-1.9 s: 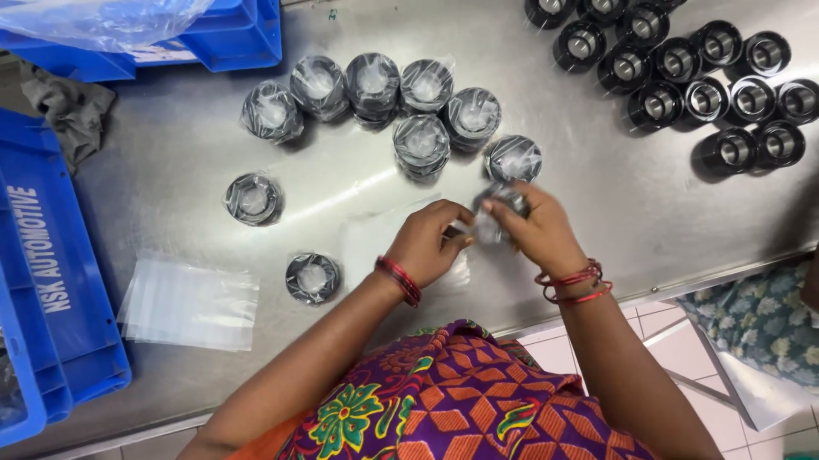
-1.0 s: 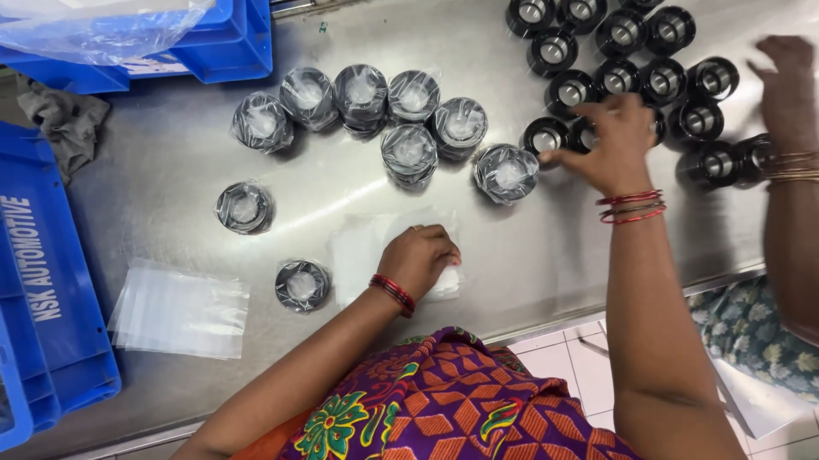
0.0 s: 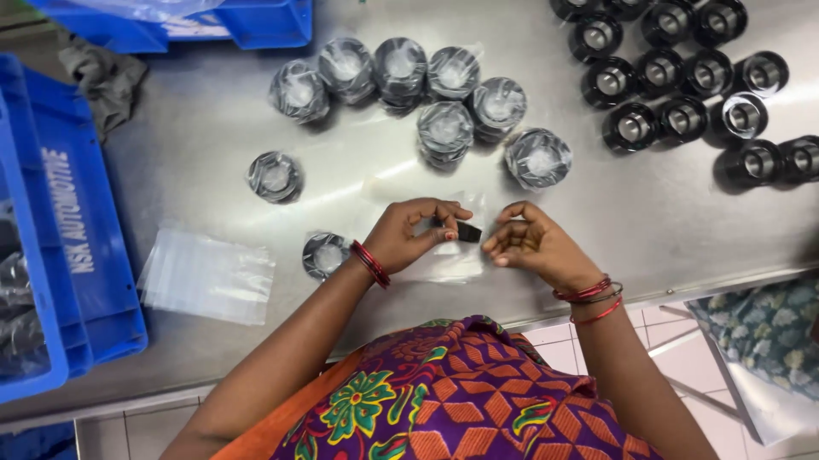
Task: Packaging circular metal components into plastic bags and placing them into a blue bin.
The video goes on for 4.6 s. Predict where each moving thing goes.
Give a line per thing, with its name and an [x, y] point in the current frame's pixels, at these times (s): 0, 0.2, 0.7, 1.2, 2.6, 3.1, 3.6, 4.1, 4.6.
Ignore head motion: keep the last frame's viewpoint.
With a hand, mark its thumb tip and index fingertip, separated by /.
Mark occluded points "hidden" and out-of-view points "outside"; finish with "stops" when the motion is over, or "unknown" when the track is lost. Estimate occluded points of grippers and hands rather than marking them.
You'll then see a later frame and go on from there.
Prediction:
black metal ring: [466, 231] [467, 228] [459, 221] [480, 211] [434, 208] [414, 203] [424, 219] [295, 174] [330, 182]
short stack of bagged rings: [275, 176] [275, 176] [275, 176] [275, 176] [275, 176] [275, 176] [275, 176] [275, 176] [318, 192]
left hand: [454, 237]/[453, 234] [445, 237]/[440, 230] [417, 234]/[414, 225] [420, 234]/[416, 226] [401, 226]/[396, 219] [409, 214]/[398, 206] [407, 256]/[396, 239] [334, 286]/[281, 247] [353, 289]/[314, 238]
right hand: [494, 262]/[497, 225] [474, 249]/[470, 225] [477, 233]/[470, 215] [494, 228]/[491, 213] [437, 227]/[435, 201] [425, 248]/[426, 161] [410, 238]/[399, 218] [294, 183]/[273, 169] [310, 200]/[302, 193]

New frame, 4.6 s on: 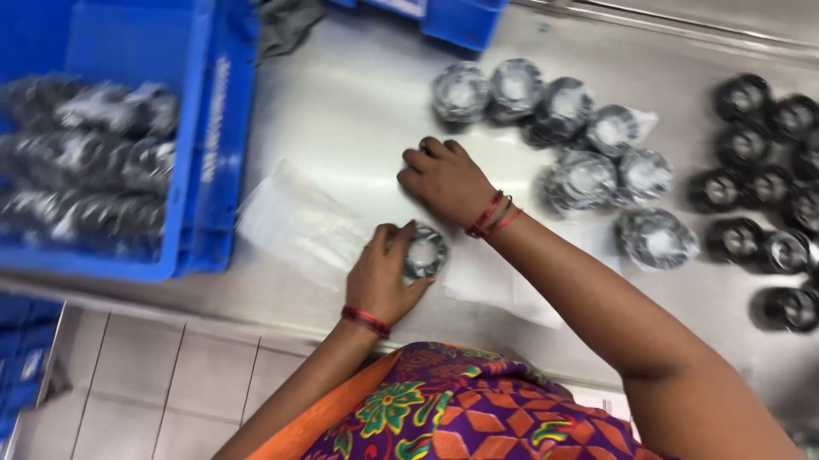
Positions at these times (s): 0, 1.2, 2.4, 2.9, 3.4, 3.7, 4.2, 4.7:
black metal ring: [422, 176] [497, 159] [497, 159] hidden hidden hidden hidden hidden
short stack of bagged rings: [422, 183] [510, 171] stops
bagged black metal ring: [424, 252] [457, 177] stops
black metal ring: hidden [679, 289] [560, 234] [527, 172] [531, 165] stops
black metal ring: hidden hidden hidden hidden [750, 291] [750, 291] [670, 299] [561, 258]
left hand: [430, 284]/[412, 224] [590, 264]/[587, 262] [549, 272]/[548, 262] [517, 247]/[514, 221] [532, 308]/[538, 293] [569, 306]/[567, 297] [574, 294]/[574, 288] [590, 281]/[588, 279]
right hand: [416, 188]/[411, 179] [649, 305]/[694, 273] [537, 237]/[543, 216] [531, 199]/[536, 178] [673, 260]/[665, 223] [722, 325]/[782, 324] [673, 319]/[712, 279] [592, 318]/[603, 274]

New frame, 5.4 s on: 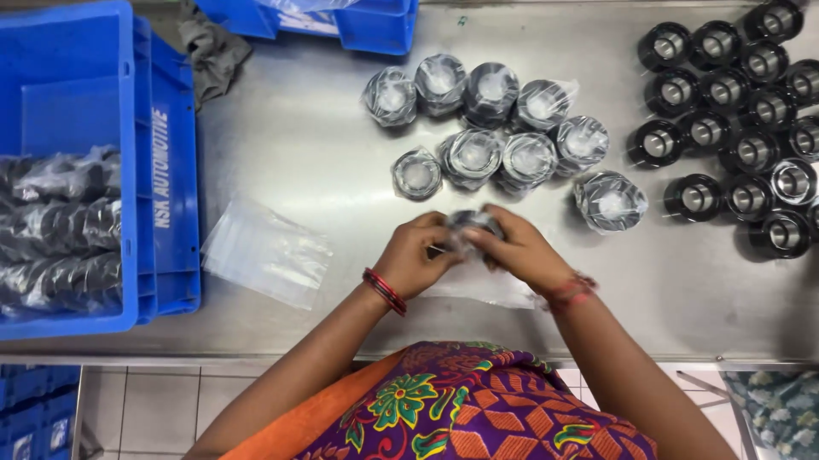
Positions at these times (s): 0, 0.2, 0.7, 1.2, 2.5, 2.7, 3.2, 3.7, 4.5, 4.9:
black metal ring: [471, 231] [431, 174] [408, 177] [408, 177] hidden hidden hidden hidden hidden hidden
black metal ring: [694, 198] [694, 198] [673, 193] [609, 272] [424, 179] [424, 166] [417, 177] stops
black metal ring: hidden hidden hidden [749, 246] [749, 246] [749, 246] [738, 245] [577, 279] [576, 263] [561, 274]
left hand: [464, 258]/[464, 237] [456, 259]/[447, 244] [523, 276]/[524, 273] [532, 260]/[532, 255] [449, 248]/[442, 225] [468, 268]/[467, 256] [535, 271]/[536, 265] [532, 258]/[531, 253] [525, 269]/[524, 265] [517, 262]/[515, 259]
right hand: [474, 233]/[470, 220] [445, 185]/[439, 169] [653, 201]/[676, 164] [598, 303]/[602, 252] [444, 201]/[439, 176] [446, 193]/[437, 174] [696, 251]/[764, 239] [578, 304]/[581, 255] [581, 285]/[587, 245] [565, 294]/[570, 251]

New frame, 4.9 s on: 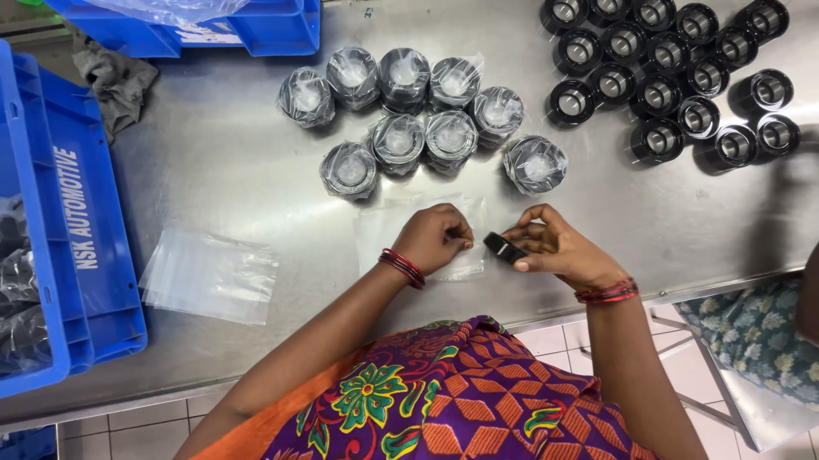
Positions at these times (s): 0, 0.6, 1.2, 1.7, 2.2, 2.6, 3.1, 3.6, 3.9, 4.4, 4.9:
black metal ring: [505, 249] [460, 240] [507, 251] [512, 239] [515, 215] [518, 196] [518, 196] [518, 196] [518, 196] [518, 196] hidden
black metal ring: hidden hidden hidden hidden hidden [657, 204] [608, 169] [474, 247] [455, 250] [475, 265] [515, 198]
left hand: [468, 242]/[466, 239] [478, 249]/[474, 243] [484, 267]/[484, 253] [468, 250]/[466, 250] [483, 250]/[480, 241] [472, 237]/[472, 239] [465, 249]/[464, 246] [453, 249]/[453, 244] [466, 242]/[461, 239] [460, 280]/[464, 266] [448, 247]/[451, 236]
right hand: [519, 267]/[520, 223] [464, 234]/[464, 213] [506, 250]/[505, 244] [506, 256]/[556, 195] unknown

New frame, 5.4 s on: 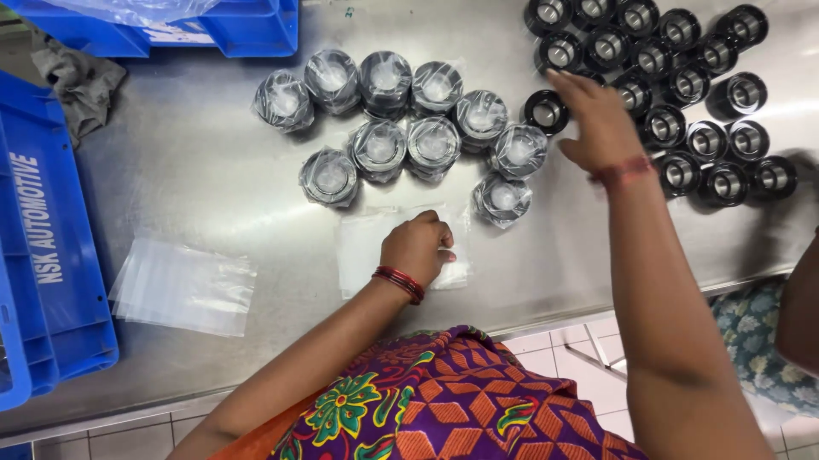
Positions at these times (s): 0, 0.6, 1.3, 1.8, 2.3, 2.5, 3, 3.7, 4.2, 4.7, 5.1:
black metal ring: [545, 112] [509, 277] [437, 249] [460, 267] [503, 212] [511, 201] [507, 188] stops
pile of clear plastic bags: [183, 286] [183, 286] [183, 286] [183, 286] [183, 286] [183, 286] [183, 286] [183, 286] [183, 286] [222, 282] [316, 286]
pile of clear plastic bags: [399, 250] [399, 250] [399, 250] [399, 250] [399, 250] [399, 250] [399, 250] [421, 289] [413, 292] [401, 269] [407, 271]
left hand: [452, 258]/[448, 250] [448, 264]/[447, 258] [426, 255]/[434, 238] [447, 289]/[447, 279] [468, 268]/[466, 245] [445, 261]/[450, 236] [437, 250]/[429, 204] [451, 289]/[440, 257] [442, 269]/[426, 228] [232, 263]/[233, 240] [324, 252]/[315, 238]
right hand: [565, 150]/[551, 92] [520, 304]/[501, 250] [445, 265]/[451, 238] [439, 269]/[453, 235] [499, 234]/[506, 220] [527, 229]/[528, 199] [488, 212]/[540, 172] [479, 270]/[506, 244] [439, 283]/[449, 238] [440, 265]/[454, 224] [457, 260]/[471, 224]

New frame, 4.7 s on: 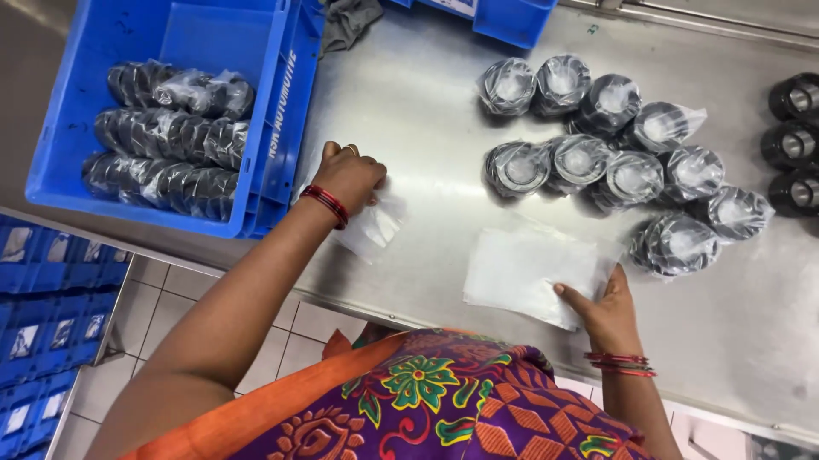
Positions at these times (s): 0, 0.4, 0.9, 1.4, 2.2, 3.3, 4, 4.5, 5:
black metal ring: [517, 169] [517, 169] [517, 169] [517, 169] [517, 169] [514, 169] [531, 182] [484, 152] [324, 12]
stack of bagged rings: [507, 87] [507, 87] [507, 87] [507, 87] [507, 87] [507, 87] [541, 89] [435, 140] [292, 17]
pile of clear plastic bags: [361, 215] [456, 255] [538, 278] stops
left hand: [370, 202]/[380, 183] [472, 228]/[466, 212] [560, 251]/[580, 208] [549, 258]/[555, 216] [364, 211]/[372, 165] [350, 217]/[355, 195] [535, 116]/[549, 74] [462, 167]/[447, 112] outside
right hand: [556, 289]/[584, 256] [573, 291]/[600, 264] [634, 316]/[659, 283] [557, 285]/[569, 264] [528, 255]/[556, 223] [534, 201]/[512, 143] [516, 196]/[516, 159] [463, 181]/[480, 116] outside

